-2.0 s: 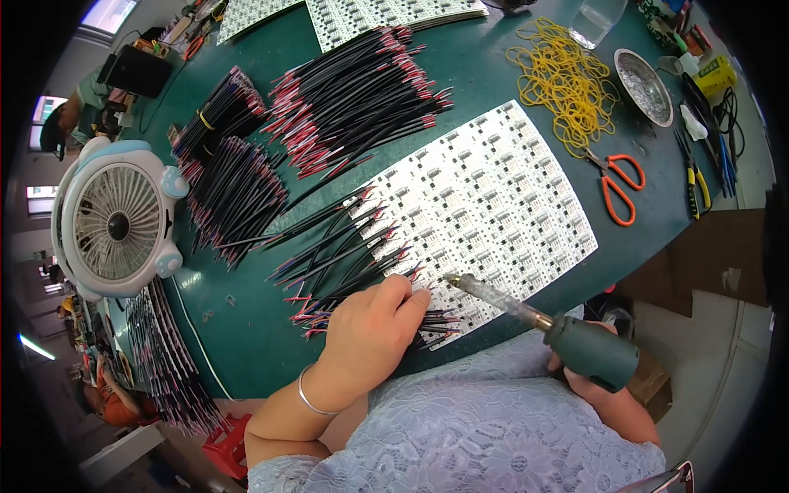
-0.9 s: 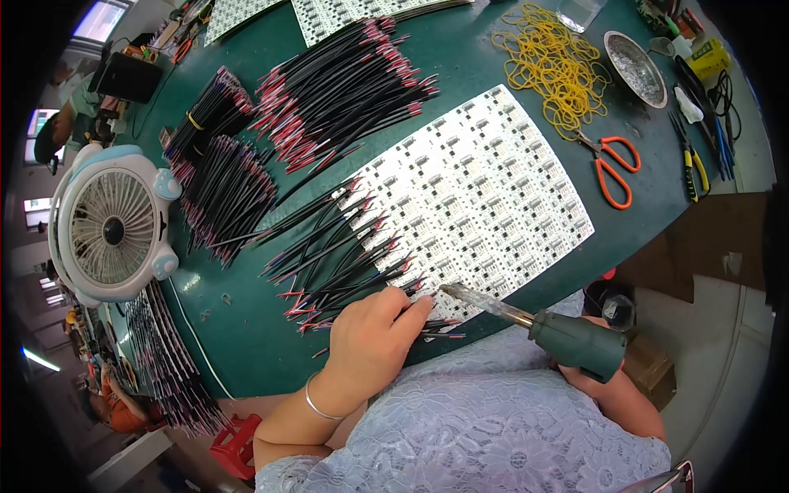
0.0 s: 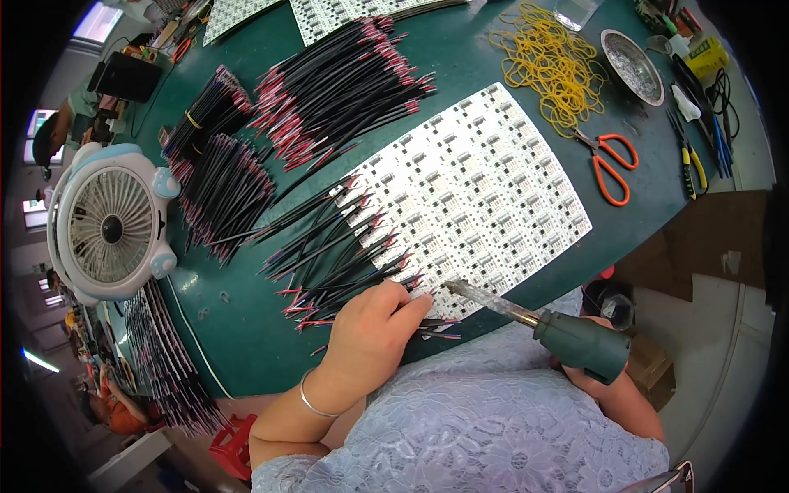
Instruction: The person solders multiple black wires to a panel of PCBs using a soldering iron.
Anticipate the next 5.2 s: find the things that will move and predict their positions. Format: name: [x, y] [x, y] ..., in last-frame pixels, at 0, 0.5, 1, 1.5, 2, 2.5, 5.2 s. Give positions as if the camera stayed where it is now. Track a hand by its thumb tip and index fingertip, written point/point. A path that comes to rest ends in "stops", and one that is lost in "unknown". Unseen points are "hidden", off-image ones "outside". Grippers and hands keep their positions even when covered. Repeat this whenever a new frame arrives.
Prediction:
green soldering gun: [565, 336] [552, 343] [599, 328] [574, 342] [563, 343] [562, 345] hidden
left hand: [414, 320]/[425, 301] [411, 320]/[428, 304] [423, 335]/[433, 310] [418, 335]/[429, 316] [423, 332]/[435, 310] [423, 332]/[435, 310] [230, 184]/[224, 168]
right hand: [560, 356]/[551, 345] [550, 370]/[547, 343] [580, 356]/[572, 341] [566, 364]/[562, 355] [558, 364]/[552, 353] [556, 366]/[550, 353] unknown

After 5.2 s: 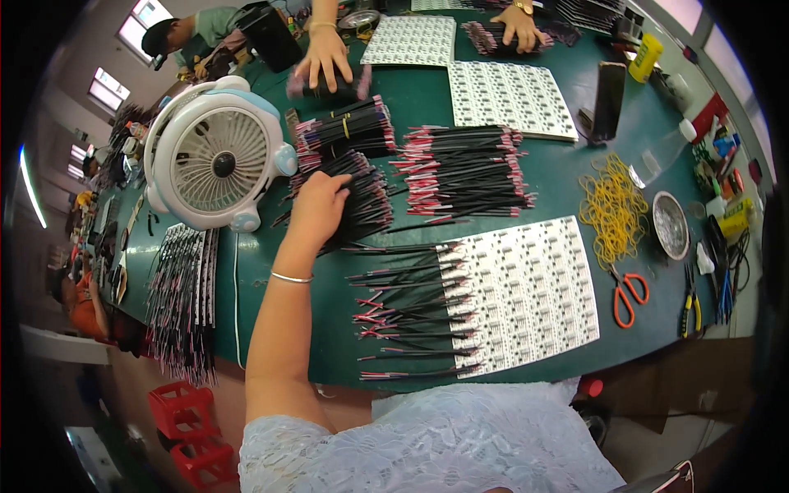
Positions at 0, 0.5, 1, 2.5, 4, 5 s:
green soldering gun: hidden [707, 344] [699, 339] [671, 323] [581, 226] [596, 303]
bunch of black wires with red and white tips: hidden hidden [461, 144] [392, 184] [474, 272] [417, 240]
left hand: [346, 195]/[346, 179] [448, 150]/[454, 129] [465, 153]/[470, 141] [394, 198]/[386, 175] [497, 278]/[497, 284] [441, 245]/[449, 233]

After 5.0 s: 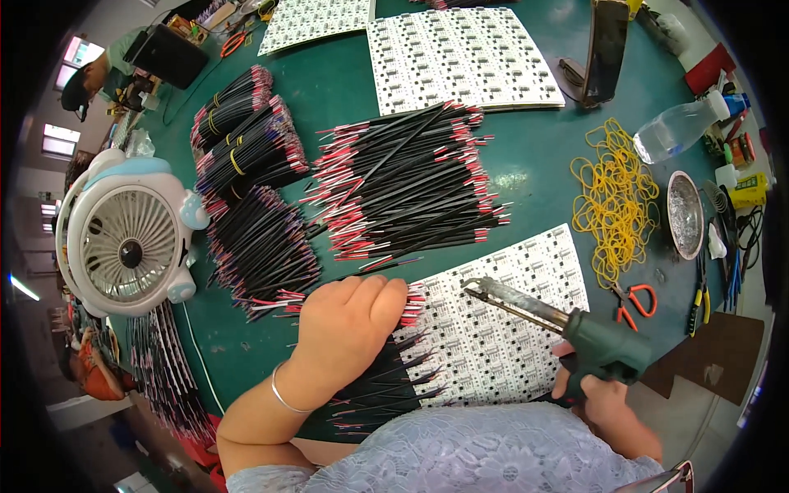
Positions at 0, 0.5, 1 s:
green soldering gun: [594, 340] [590, 339] [555, 351]
bunch of black wires with red and white tips: [351, 306] [368, 318] [373, 315]
left hand: [385, 304]/[393, 287] [415, 316]/[427, 298] [422, 312]/[435, 293]
right hand: [582, 383]/[574, 330] [573, 375]/[567, 337] [545, 377]/[538, 355]

